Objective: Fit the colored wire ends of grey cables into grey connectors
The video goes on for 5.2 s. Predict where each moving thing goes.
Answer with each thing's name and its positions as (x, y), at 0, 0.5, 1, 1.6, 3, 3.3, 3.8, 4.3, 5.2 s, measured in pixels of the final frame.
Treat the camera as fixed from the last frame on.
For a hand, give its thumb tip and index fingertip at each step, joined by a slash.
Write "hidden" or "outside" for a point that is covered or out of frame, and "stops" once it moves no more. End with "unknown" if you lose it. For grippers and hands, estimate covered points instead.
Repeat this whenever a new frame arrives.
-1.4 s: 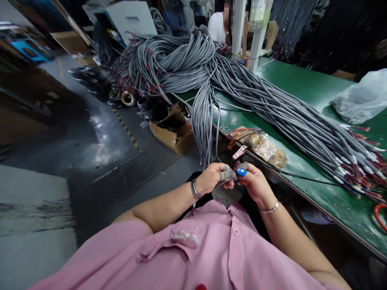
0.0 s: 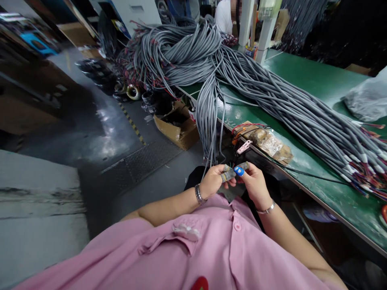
grey cable with colored wire ends: (232, 170) (230, 165) (230, 164) (230, 166) (235, 161) (234, 162) (233, 163) (234, 160) (235, 159)
left hand: (235, 172)/(234, 176) (233, 167)/(231, 170) (234, 166)/(230, 172) (232, 169)/(228, 172) (233, 159)/(236, 162) (232, 161)/(233, 163) (234, 161)/(233, 164) (235, 158)/(235, 161) (235, 159)/(234, 162)
right hand: (237, 168)/(238, 171) (237, 169)/(238, 170) (234, 163)/(234, 163) (243, 159)/(241, 164) (252, 144)/(243, 148) (252, 144)/(244, 148) (253, 144)/(244, 148) (251, 143)/(243, 146) (250, 147)/(245, 150)

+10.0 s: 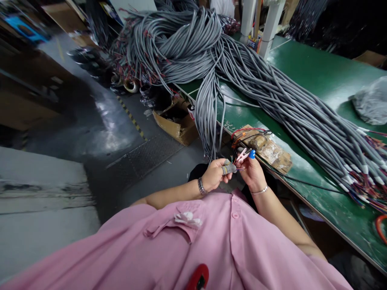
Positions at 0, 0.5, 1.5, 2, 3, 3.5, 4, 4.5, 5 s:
right hand: (252, 151)/(244, 155) (255, 150)/(243, 155) (250, 151)/(243, 154) (251, 151)/(244, 154) (251, 150)/(243, 154) (256, 152)/(245, 157) (241, 166)/(237, 169) (242, 162)/(242, 164) (250, 150)/(241, 157)

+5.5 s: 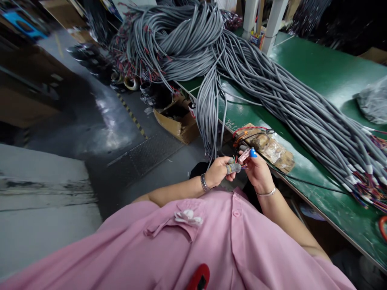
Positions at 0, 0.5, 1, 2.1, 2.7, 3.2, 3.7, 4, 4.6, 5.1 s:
left hand: (241, 166)/(236, 170) (237, 165)/(232, 170) (239, 170)/(233, 174) (232, 166)/(229, 171) (236, 172)/(231, 175) (233, 170)/(229, 174) (235, 166)/(231, 169) stops
right hand: (251, 151)/(245, 152) (258, 154)/(244, 158) (240, 170)/(241, 171) (236, 167)/(238, 169) (237, 167)/(238, 162) (236, 167)/(238, 162) (255, 149)/(245, 155) stops

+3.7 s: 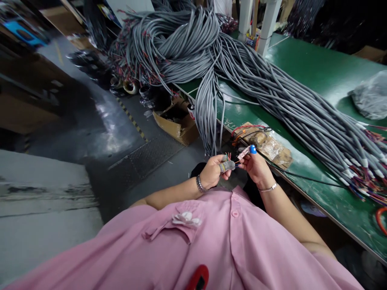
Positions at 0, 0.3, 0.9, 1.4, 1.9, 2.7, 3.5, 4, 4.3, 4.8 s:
right hand: (253, 146)/(244, 153) (252, 148)/(243, 153) (255, 148)/(243, 153) (254, 149)/(244, 153) (252, 146)/(243, 150) (250, 151)/(244, 155) (259, 148)/(243, 153) (252, 149)/(245, 153) (251, 149)/(244, 149) (249, 156)/(240, 161)

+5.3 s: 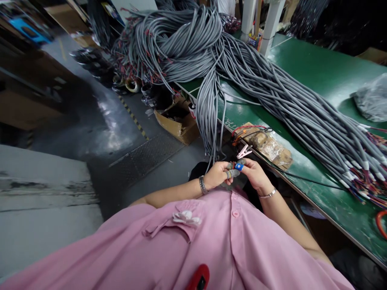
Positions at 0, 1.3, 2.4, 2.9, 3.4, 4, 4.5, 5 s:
grey cable with colored wire ends: (232, 168) (231, 165) (229, 160) (229, 160) (226, 159) (229, 160) (225, 162) (220, 157)
left hand: (240, 173)/(234, 175) (236, 167)/(232, 171) (237, 161)/(233, 165) (238, 161)/(233, 164) (235, 162)/(229, 163) (236, 161)/(233, 162) (234, 166)/(231, 164) (230, 158)/(230, 159)
right hand: (237, 166)/(238, 168) (237, 165)/(238, 167) (254, 150)/(243, 156) (253, 147)/(244, 150) (254, 149)/(243, 154) (251, 147)/(244, 150) (259, 150)/(246, 154) (252, 168)/(247, 167)

